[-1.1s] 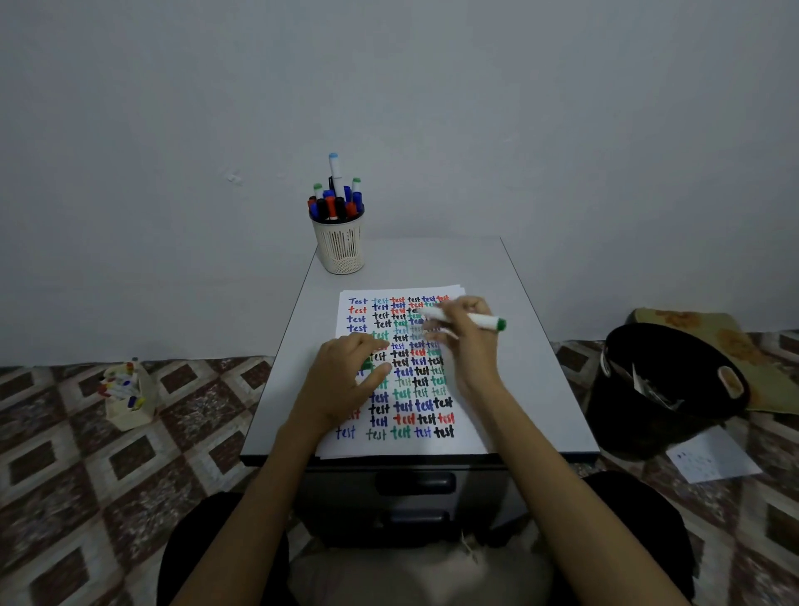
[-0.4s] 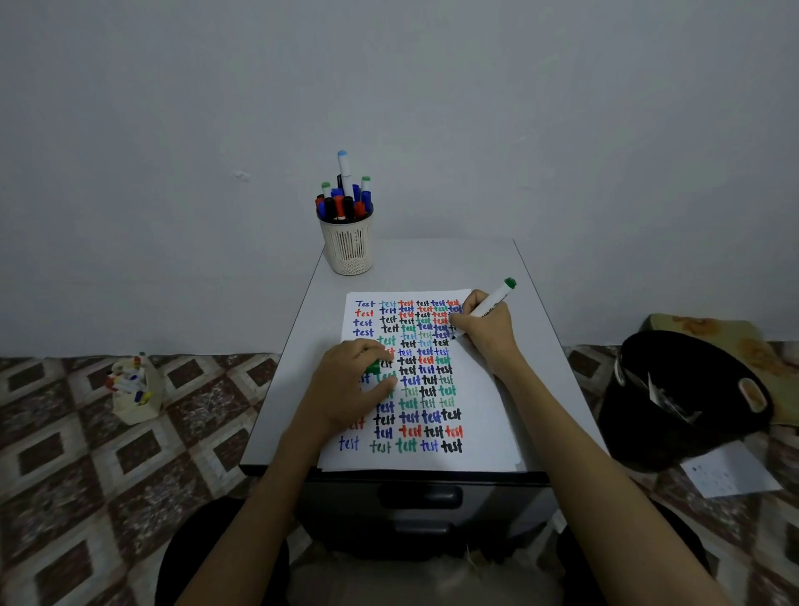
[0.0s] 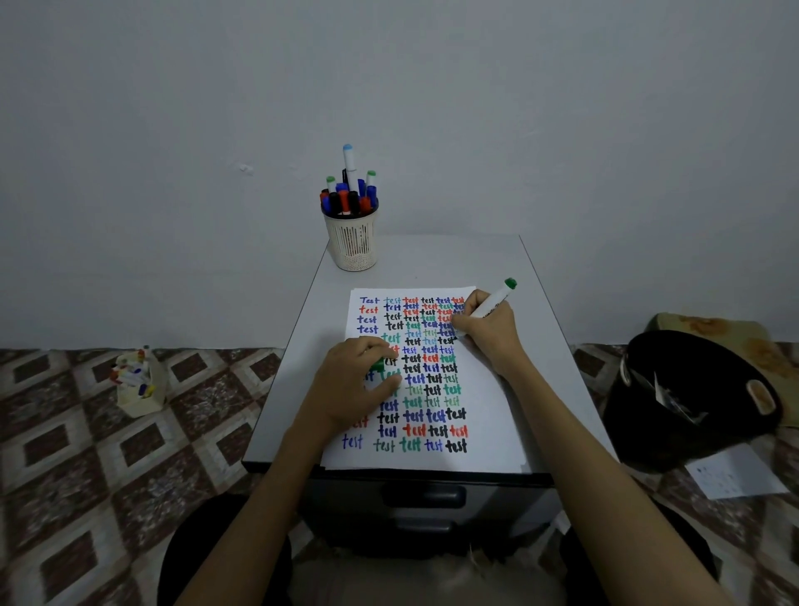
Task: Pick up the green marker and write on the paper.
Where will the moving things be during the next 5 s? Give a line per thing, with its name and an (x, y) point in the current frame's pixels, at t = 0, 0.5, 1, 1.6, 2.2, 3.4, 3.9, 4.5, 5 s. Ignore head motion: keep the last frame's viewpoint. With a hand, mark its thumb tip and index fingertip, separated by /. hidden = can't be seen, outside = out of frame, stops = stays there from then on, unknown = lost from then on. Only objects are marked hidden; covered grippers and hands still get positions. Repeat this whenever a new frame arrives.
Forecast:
white marker with green end: (488, 306) (485, 306) (487, 303) (488, 302) (491, 303) (452, 335) (434, 345) (428, 363) (427, 360)
green marker cap: (378, 366) (378, 367) (379, 367) (378, 366) (377, 367) (383, 350) (386, 355) (377, 362) (375, 357)
left hand: (399, 372)/(395, 353) (398, 372)/(395, 353) (398, 373)/(394, 353) (398, 373)/(395, 353) (398, 373)/(394, 353) (374, 353)/(382, 337) (380, 357)/(388, 341) (375, 365)/(383, 349) (375, 357)/(380, 338)
right hand: (453, 324)/(468, 320) (453, 324)/(465, 322) (457, 323)/(469, 321) (461, 325)/(472, 319) (463, 321)/(473, 318) (460, 307)/(469, 331) (433, 324)/(440, 337) (403, 365)/(407, 351) (402, 361)/(403, 352)

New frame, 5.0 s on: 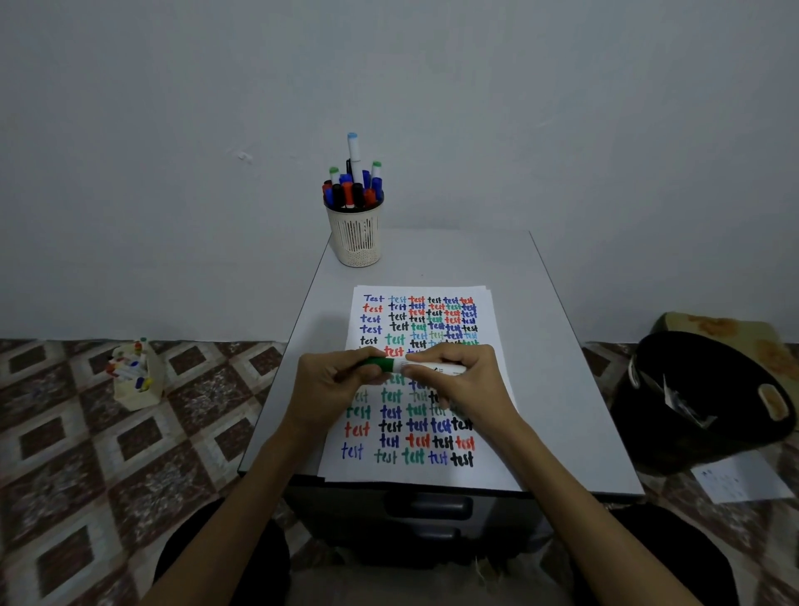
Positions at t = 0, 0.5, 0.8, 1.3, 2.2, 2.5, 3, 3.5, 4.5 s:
white marker with green end: (434, 367) (418, 355) (445, 273) (385, 134) (359, 179) stops
green marker cap: (381, 365) (378, 345) (427, 248) (400, 89) (352, 153) stops
left hand: (379, 363)/(385, 343) (372, 348)/(367, 320) (373, 347)/(358, 318) (372, 350)/(358, 317) (376, 348)/(361, 319) (377, 348)/(360, 320) (376, 358)/(356, 327) (377, 496)/(351, 383) (373, 493)/(347, 384)
right hand: (408, 368)/(410, 358) (410, 356)/(411, 343) (437, 274)/(438, 241) (396, 130)/(411, 73) (366, 174)/(370, 120) (431, 282)/(433, 224) (477, 508)/(482, 358) (483, 490)/(510, 393) (499, 495)/(501, 416)

